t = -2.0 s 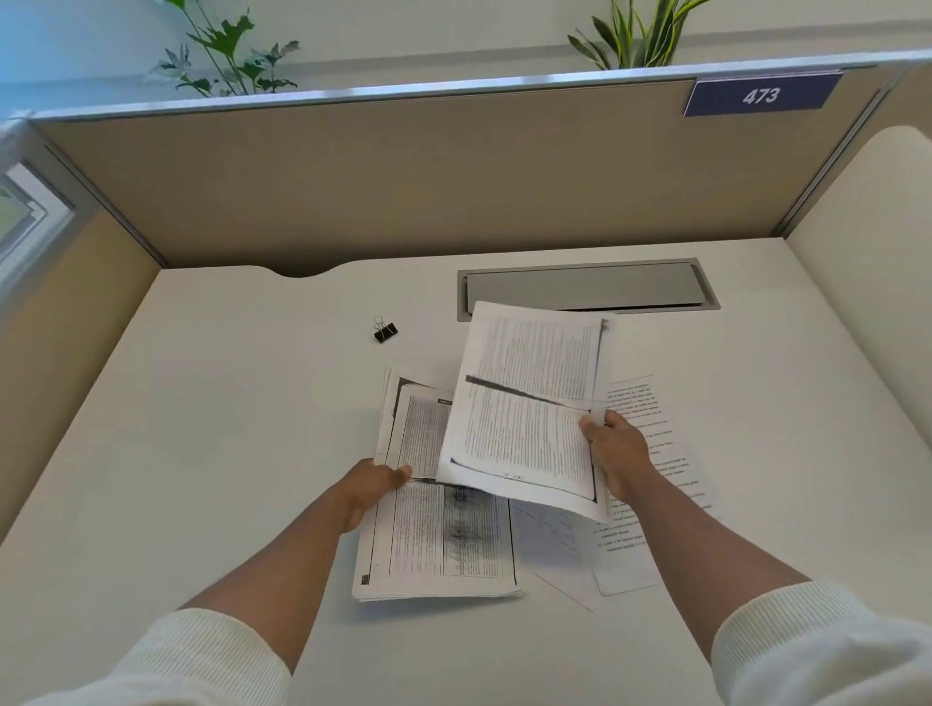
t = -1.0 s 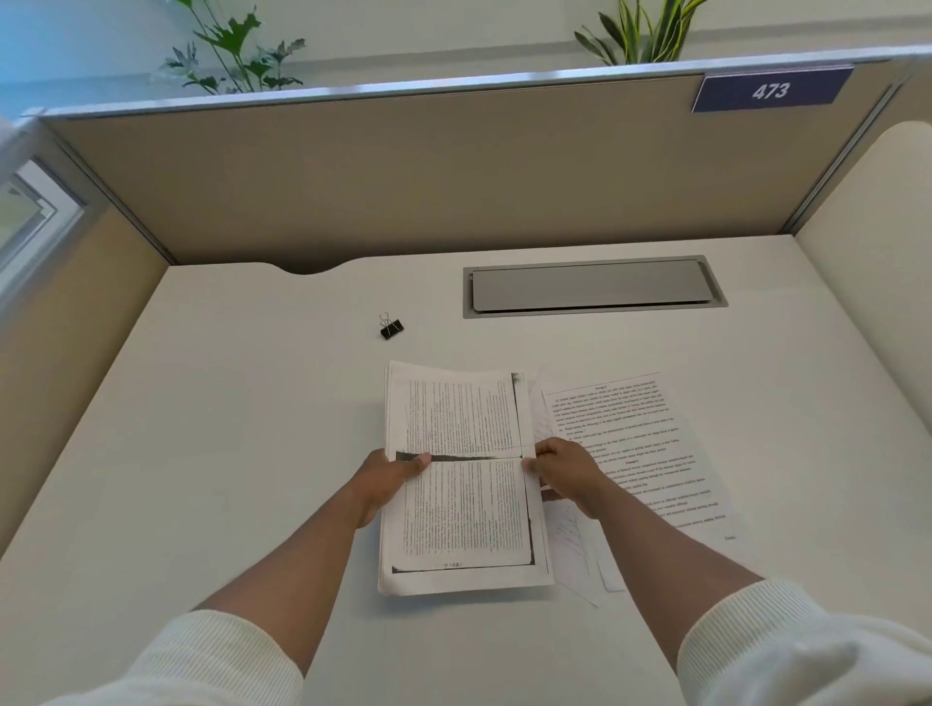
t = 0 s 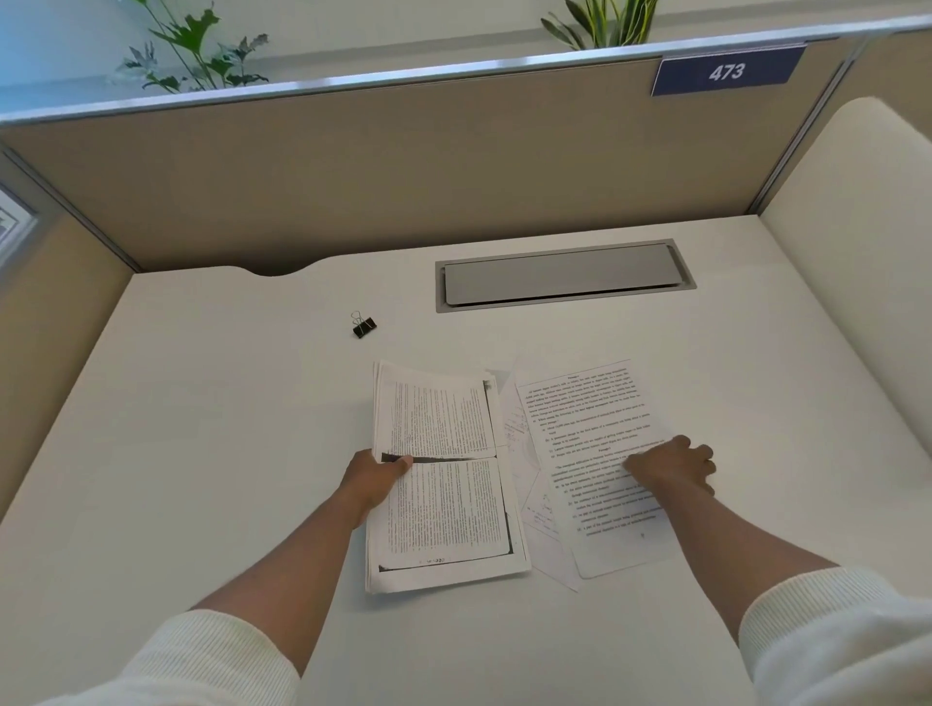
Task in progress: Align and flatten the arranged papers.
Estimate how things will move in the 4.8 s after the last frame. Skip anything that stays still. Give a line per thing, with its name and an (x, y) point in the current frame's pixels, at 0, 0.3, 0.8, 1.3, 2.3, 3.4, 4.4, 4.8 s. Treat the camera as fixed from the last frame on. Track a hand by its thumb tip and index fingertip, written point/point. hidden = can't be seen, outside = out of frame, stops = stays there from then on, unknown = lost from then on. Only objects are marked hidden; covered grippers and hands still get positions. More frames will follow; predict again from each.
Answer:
stack of printed papers: (443, 479) (450, 480) (453, 481) (451, 484) (447, 489) (473, 485) (462, 448) (431, 452)
printed text sheet: (600, 463) (596, 464) (597, 466) (597, 467) (594, 437) (490, 470) (460, 462) (422, 467)
left hand: (409, 459)/(403, 455) (417, 459)/(411, 456) (419, 461)/(412, 460) (419, 464)/(412, 460) (412, 471)/(405, 466) (427, 445)/(421, 455) (430, 436)/(435, 425) (395, 442)/(396, 433)
right hand: (632, 471)/(677, 457) (619, 483)/(679, 464) (611, 484)/(683, 471) (618, 476)/(672, 469) (638, 431)/(643, 432) (541, 464)/(542, 448) (514, 429)/(504, 406) (471, 429)/(466, 399)

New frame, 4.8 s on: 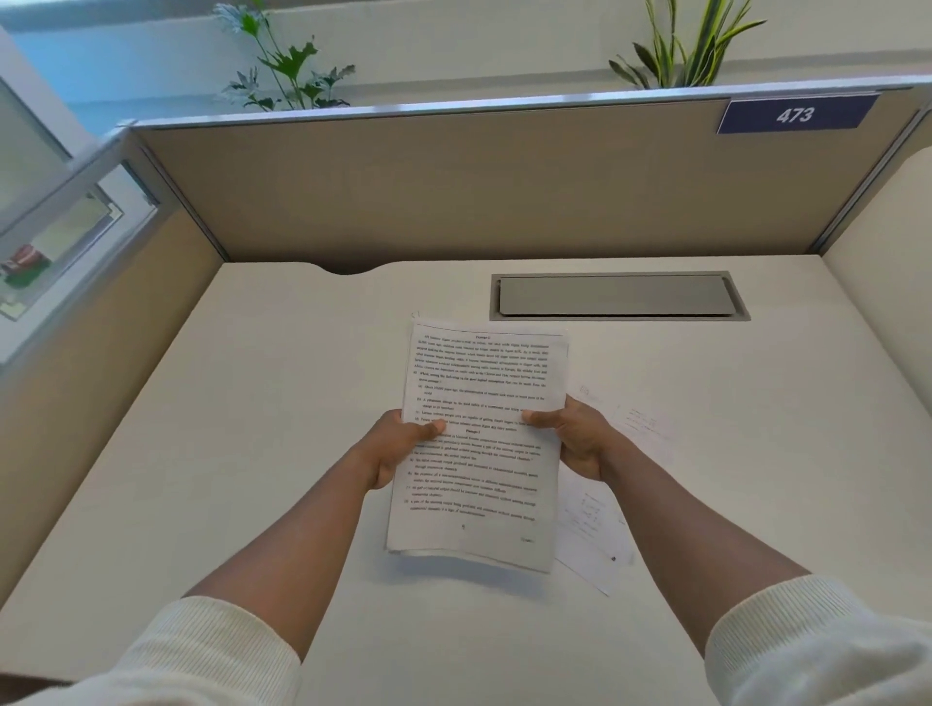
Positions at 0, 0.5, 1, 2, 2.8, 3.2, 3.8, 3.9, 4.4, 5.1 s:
stack of printed papers: (479, 441) (445, 378) (435, 394) (443, 415) (449, 437) (443, 440) stops
printed text sheet: (479, 441) (445, 378) (435, 394) (443, 415) (449, 437) (443, 440) stops
handwritten notes sheet: (606, 477) (606, 477) (606, 477) (586, 466) (586, 477) (577, 474) (576, 477) (576, 477) (579, 478) (569, 471)
left hand: (448, 427)/(447, 420) (418, 384)/(412, 371) (416, 402)/(408, 380) (416, 417)/(415, 402) (422, 436)/(423, 420) (415, 439)/(417, 424) stops
right hand: (520, 423)/(516, 396) (480, 381)/(478, 362) (485, 416)/(471, 397) (606, 489)/(650, 495) (608, 498)/(652, 486) (579, 491)/(641, 482) (579, 496)/(630, 494) (583, 497)/(630, 492) (578, 491)/(641, 486) (581, 488)/(627, 469)

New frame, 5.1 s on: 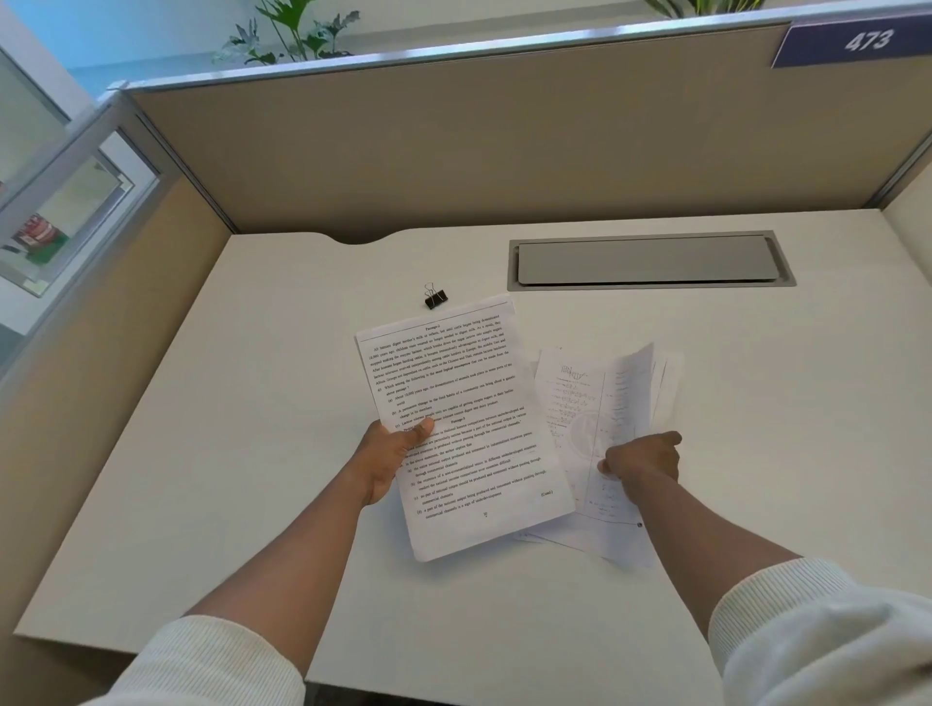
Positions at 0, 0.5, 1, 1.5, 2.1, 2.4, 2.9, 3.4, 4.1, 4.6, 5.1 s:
stack of printed papers: (463, 425) (461, 430) (460, 431) (465, 431) (463, 434) (461, 437) (455, 447) (470, 451) (503, 435) (517, 413) (520, 425)
printed text sheet: (463, 425) (461, 430) (460, 431) (465, 431) (463, 434) (461, 437) (455, 447) (463, 451) hidden hidden hidden
handwritten notes sheet: (593, 453) (560, 459) (567, 459) (583, 458) (585, 452) (597, 418) (673, 366) (564, 384) (506, 431) (520, 413) (520, 425)
left hand: (436, 423)/(435, 409) (432, 427)/(431, 413) (432, 428)/(431, 415) (438, 430)/(436, 415) (437, 429)/(437, 415) (434, 430)/(433, 414) (427, 439)/(427, 423) (447, 436)/(447, 423) (473, 412)/(472, 404) (487, 396)/(493, 378) (482, 396)/(490, 386)
right hand: (605, 469)/(655, 449) (596, 457)/(613, 449) (603, 454)/(608, 450) (610, 456)/(650, 453) (632, 444)/(646, 433) (667, 418)/(660, 419) (706, 412)/(700, 410) (618, 396)/(612, 391) (561, 415)/(561, 416) (563, 399)/(547, 401) (557, 421)/(558, 403)

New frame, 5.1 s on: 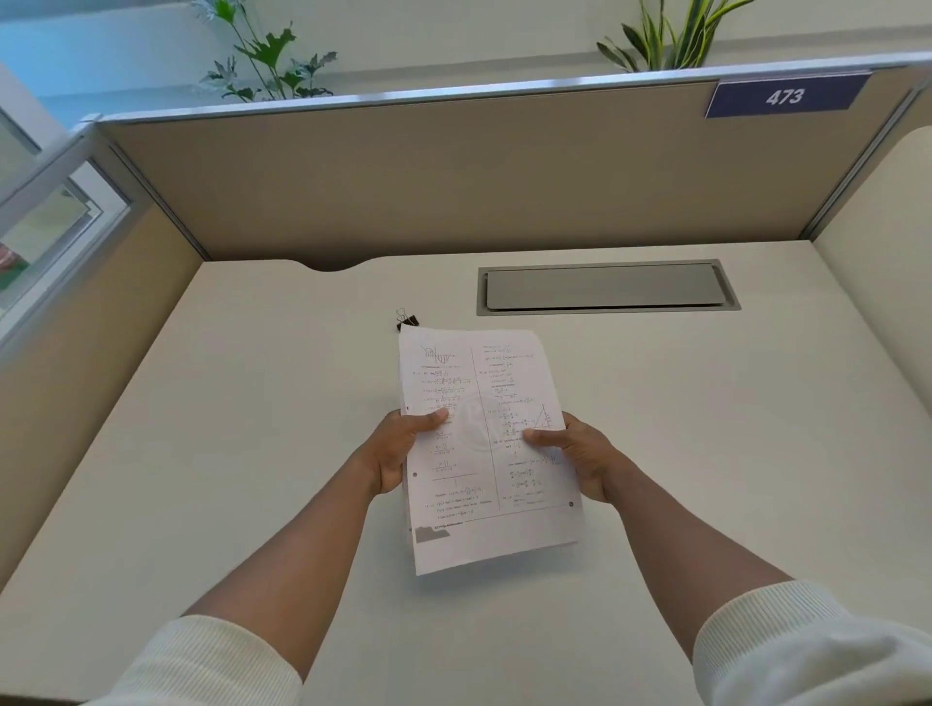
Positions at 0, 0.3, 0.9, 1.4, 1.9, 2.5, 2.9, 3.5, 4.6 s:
stack of printed papers: (486, 445) (487, 435) (490, 388) (499, 412) (495, 388) (504, 393) stops
handwritten notes sheet: (486, 445) (487, 435) (490, 388) (499, 412) (495, 388) (504, 393) stops
left hand: (450, 417)/(457, 408) (450, 413)/(454, 403) (451, 394)/(452, 376) (453, 414)/(459, 395) (455, 399)/(454, 383) (475, 376)/(464, 354) (418, 309)/(446, 336) (463, 343)/(459, 332) (478, 374)/(470, 357)
right hand: (522, 440)/(523, 423) (527, 433)/(532, 412) (538, 402)/(540, 373) (538, 423)/(539, 396) (537, 444)/(531, 399) (541, 403)/(544, 378) (538, 401)/(539, 380) (539, 401)/(538, 382) (544, 413)/(542, 395)

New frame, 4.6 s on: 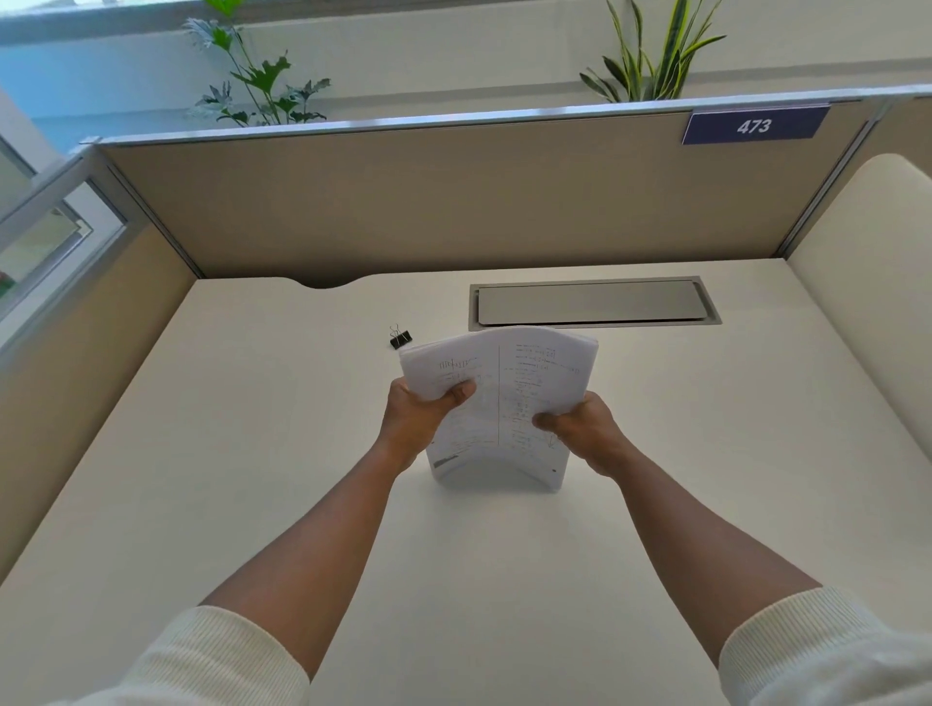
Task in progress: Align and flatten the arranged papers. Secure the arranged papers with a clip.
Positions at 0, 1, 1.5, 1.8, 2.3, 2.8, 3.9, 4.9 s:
stack of printed papers: (499, 406) (481, 449) (483, 450) (485, 451) (486, 455) (484, 459) (461, 462) (464, 468)
handwritten notes sheet: (499, 406) (481, 449) (483, 450) (485, 451) (486, 455) (484, 459) (461, 462) (464, 468)
left hand: (472, 385)/(463, 369) (418, 361)/(435, 369) (412, 354)/(433, 361) (415, 353)/(436, 360) (416, 356)/(435, 365) (418, 371)/(435, 385) (413, 389)/(422, 396) (408, 391)/(411, 415)
right hand: (535, 423)/(533, 406) (508, 432)/(505, 412) (510, 435)/(507, 415) (512, 434)/(508, 415) (511, 439)/(505, 419) (508, 447)/(509, 429) (437, 341)/(431, 328) (431, 342)/(420, 331)

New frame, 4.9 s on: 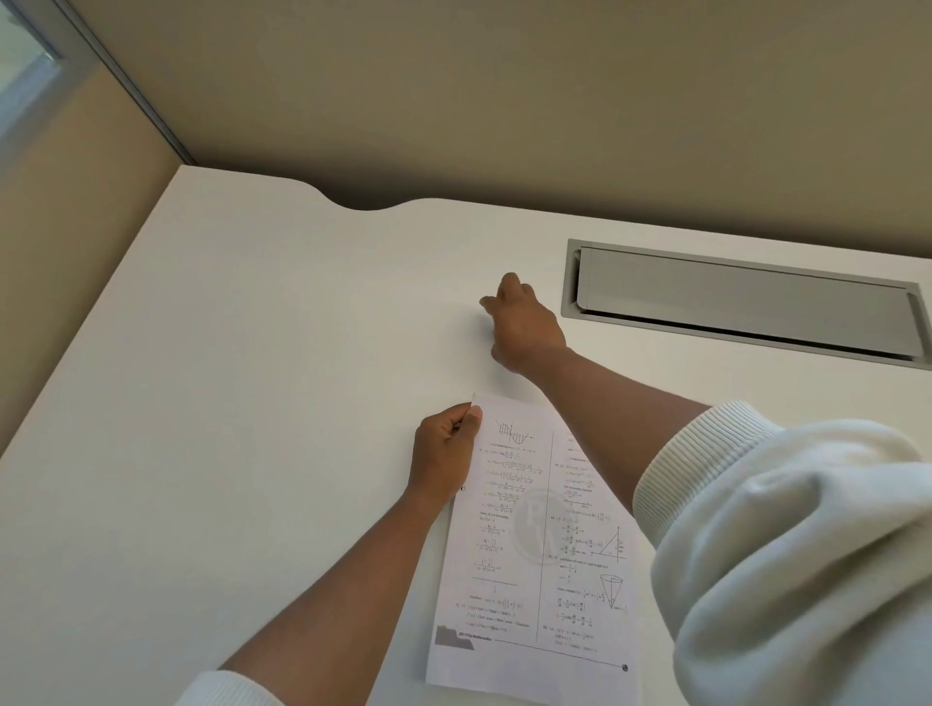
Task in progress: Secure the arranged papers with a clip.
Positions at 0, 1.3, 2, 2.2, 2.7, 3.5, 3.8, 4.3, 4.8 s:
stack of printed papers: (545, 546) (549, 546) (551, 547) (551, 549) (554, 553) (553, 555) (550, 545) (553, 521) (535, 476)
handwritten notes sheet: (545, 546) (549, 546) (551, 547) (551, 549) (554, 553) (553, 555) (550, 545) (553, 521) (535, 476)
black binder clip: hidden (528, 375) (528, 398) (520, 409) (511, 410) (511, 409) (521, 397) (513, 360) (470, 319)
left hand: (473, 409)/(472, 442) (486, 411)/(483, 397) (492, 415)/(487, 401) (494, 413)/(491, 402) (492, 421)/(493, 410) (509, 434)/(501, 411) (527, 485)/(522, 464) (521, 465)/(519, 450) (498, 435)/(499, 415)
right hand: (511, 333)/(495, 309) (532, 380)/(534, 360) (540, 404)/(538, 385) (533, 415)/(527, 396) (526, 418)/(516, 396) (523, 412)/(507, 384) (534, 399)/(521, 365) (595, 388)/(599, 368) (629, 434)/(620, 416)

